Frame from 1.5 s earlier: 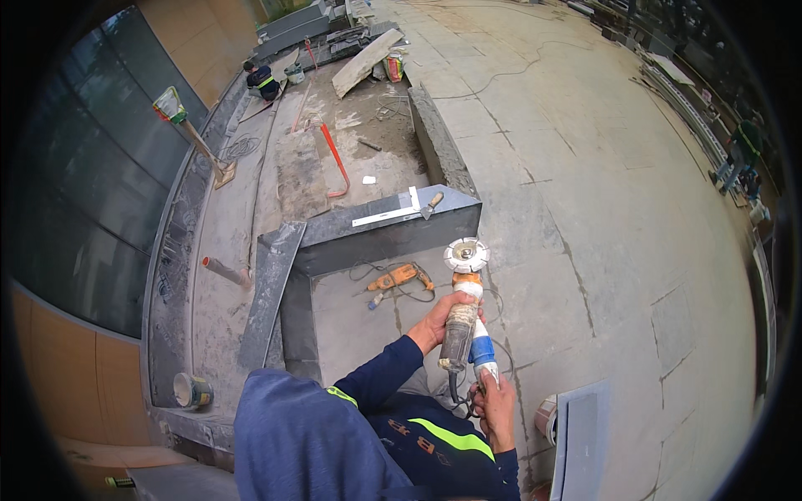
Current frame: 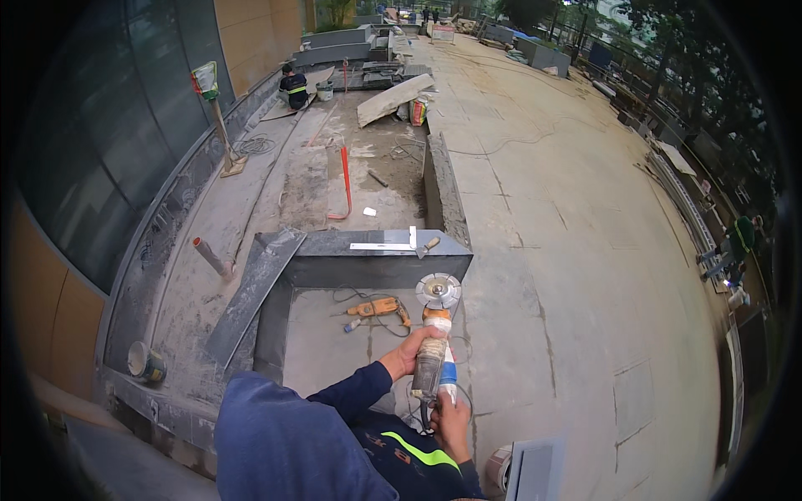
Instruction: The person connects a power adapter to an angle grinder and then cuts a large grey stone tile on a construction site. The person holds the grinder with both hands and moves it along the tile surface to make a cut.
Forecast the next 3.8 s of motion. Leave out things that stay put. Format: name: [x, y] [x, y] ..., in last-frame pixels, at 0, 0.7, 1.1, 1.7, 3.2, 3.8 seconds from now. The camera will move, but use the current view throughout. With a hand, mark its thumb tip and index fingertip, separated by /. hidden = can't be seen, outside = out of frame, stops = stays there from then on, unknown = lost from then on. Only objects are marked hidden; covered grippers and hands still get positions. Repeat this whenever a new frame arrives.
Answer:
orange and grey angle grinder: [434, 341] [368, 335] [337, 341] [318, 350] [264, 364] [248, 394]
blue and white power connector: [447, 373] [387, 357] [358, 365] [336, 380] [293, 380] [266, 386]
left hand: [439, 335]/[448, 339] [372, 332]/[386, 333] [340, 339]/[355, 338] [317, 344]/[333, 345] [257, 353]/[272, 355] [232, 381]/[242, 383]
right hand: [441, 391]/[437, 398] [383, 377]/[383, 383] [355, 385]/[356, 389] [332, 398]/[338, 402] [279, 287]/[285, 263] [275, 378]/[287, 392]

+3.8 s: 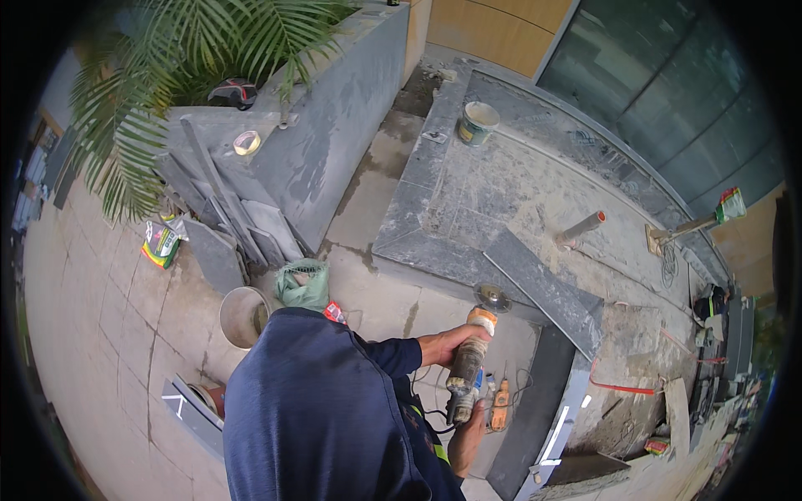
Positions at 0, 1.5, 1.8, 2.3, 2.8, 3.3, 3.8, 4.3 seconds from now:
orange and grey angle grinder: [472, 351] [377, 377] [439, 403] [517, 434] [534, 369] [522, 328] [550, 338] [554, 362]
blue and white power connector: [477, 381] [397, 407] [438, 439] [496, 464] [526, 404] [526, 362] [541, 373] [542, 391]
left hand: [491, 336]/[486, 344] [376, 365]/[393, 367] [449, 393]/[457, 399] [530, 433]/[525, 437] [549, 367]/[543, 372] [534, 320]/[530, 328] [561, 336]/[556, 343] [567, 358]/[560, 365]
right hand: [485, 404]/[464, 399] [393, 432]/[388, 427] [422, 466]/[422, 449] [473, 477]/[465, 468] [512, 422]/[498, 419] [523, 380]/[507, 384] [534, 385]/[517, 382] [534, 401]/[514, 400]

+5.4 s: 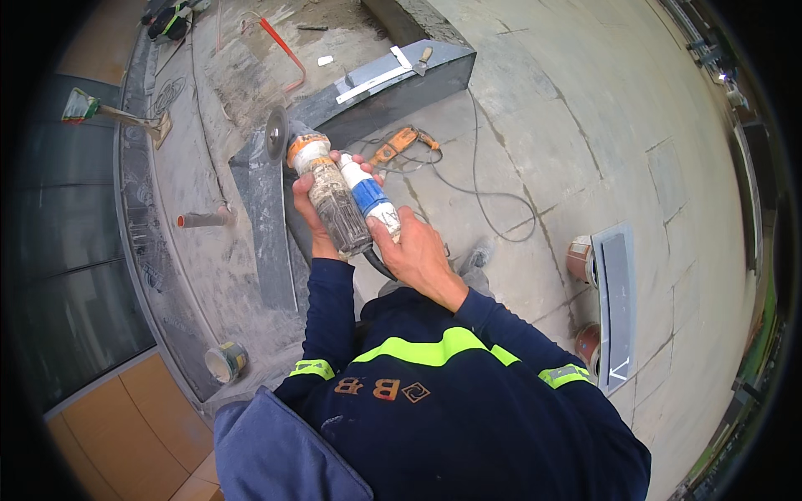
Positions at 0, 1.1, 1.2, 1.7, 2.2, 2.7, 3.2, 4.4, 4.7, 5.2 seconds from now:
orange and grey angle grinder: [325, 188] [412, 172] [439, 171] [577, 213] [642, 310] [633, 381] [621, 403] [629, 376] stops
blue and white power connector: [368, 197] [422, 200] [446, 204] [542, 226] [552, 191] [572, 220] [604, 286] hidden hidden hidden
left hand: [305, 179]/[337, 160] [410, 158]/[416, 166] [441, 161]/[442, 167] [573, 197]/[569, 205] [557, 186]/[560, 173] [568, 219]/[573, 206] [611, 281]/[607, 275] [630, 380]/[626, 379] stops
right hand: [374, 217]/[398, 225] [418, 227]/[448, 204] [429, 225]/[459, 201] [565, 240]/[571, 241] [633, 306]/[629, 310] [630, 373]/[625, 375] [619, 398]/[614, 400] [626, 366]/[622, 380] stops

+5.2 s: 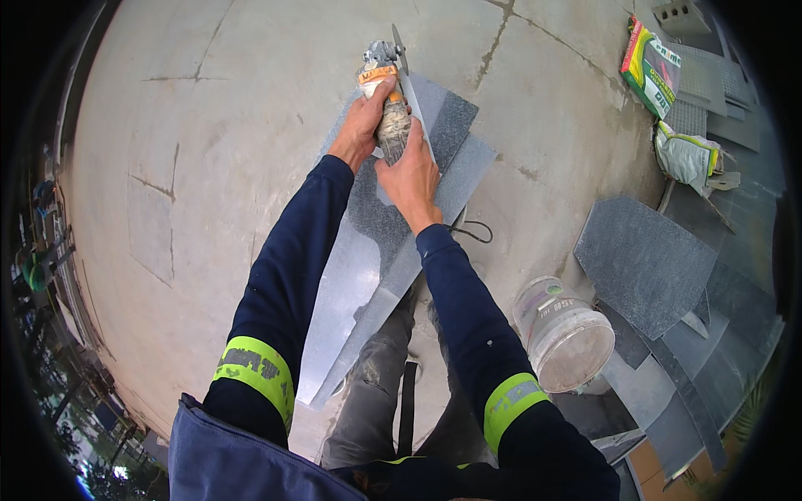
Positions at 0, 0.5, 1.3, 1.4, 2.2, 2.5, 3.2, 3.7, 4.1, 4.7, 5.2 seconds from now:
orange and grey angle grinder: [388, 103] [389, 104] [388, 103] [387, 103] [387, 104] [385, 102] [389, 111] [388, 105] [395, 120] [388, 107] [393, 125]
left hand: [390, 78]/[400, 94] [390, 77]/[400, 92] [389, 82]/[400, 94] [389, 85]/[401, 96] [388, 88]/[398, 101] [388, 87]/[397, 97] [395, 98]/[401, 108] [395, 88]/[400, 105] [396, 106]/[408, 119] [390, 92]/[401, 109] [396, 112]/[407, 126]
right hand: [382, 160]/[418, 116] [383, 159]/[419, 116] [385, 162]/[419, 122] [385, 163]/[419, 123] [383, 162]/[415, 125] [382, 160]/[414, 125] [386, 174]/[421, 135] [385, 162]/[415, 128] [392, 182]/[425, 143] [386, 164]/[417, 130] [389, 188]/[424, 149]

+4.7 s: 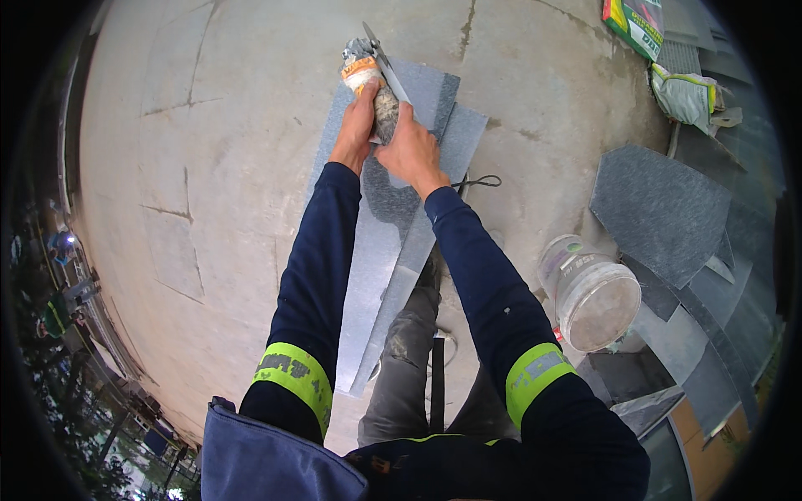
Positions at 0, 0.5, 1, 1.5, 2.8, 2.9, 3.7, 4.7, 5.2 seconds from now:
orange and grey angle grinder: [373, 93] [381, 108] [379, 100] [377, 93] [381, 109] [380, 108] [385, 111] [378, 101] [379, 104]
left hand: [371, 79]/[387, 92] [380, 95]/[395, 106] [379, 89]/[393, 104] [375, 82]/[389, 97] [378, 97]/[391, 113] [377, 95]/[389, 112] [386, 98]/[397, 111] [381, 89]/[391, 107] [376, 86]/[392, 103]
right hand: [381, 147]/[405, 109] [388, 168]/[415, 125] [386, 160]/[410, 116] [384, 150]/[408, 109] [389, 170]/[414, 134] [386, 165]/[411, 130] [397, 171]/[419, 130] [389, 159]/[410, 124] [389, 163]/[416, 121]

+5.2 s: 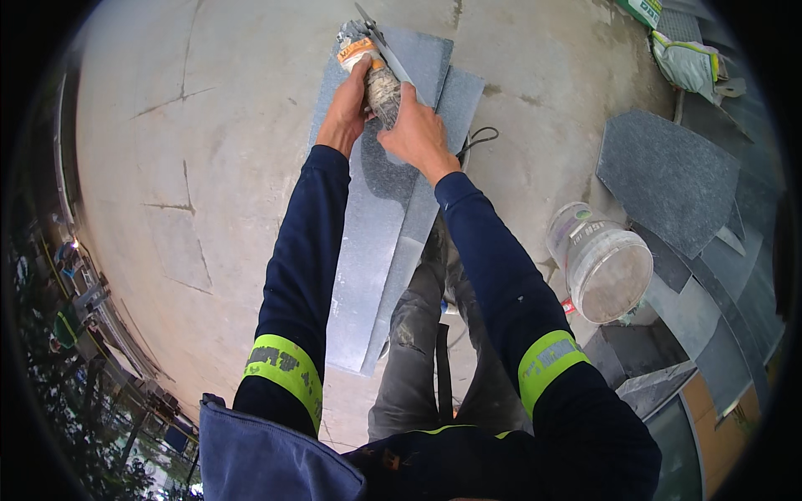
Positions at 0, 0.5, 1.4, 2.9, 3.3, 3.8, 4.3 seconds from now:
orange and grey angle grinder: [371, 73] [380, 87] [380, 85] [380, 87] [387, 96] [379, 83] [385, 87]
left hand: [367, 55]/[385, 72] [375, 67]/[388, 82] [376, 74]/[397, 88] [381, 76]/[397, 91] [386, 86]/[401, 99] [381, 75]/[397, 91] [382, 73]/[402, 86]
right hand: [385, 132]/[411, 88] [394, 149]/[419, 105] [394, 143]/[416, 105] [395, 146]/[415, 109] [402, 157]/[423, 115] [392, 140]/[416, 101] [398, 149]/[421, 105]

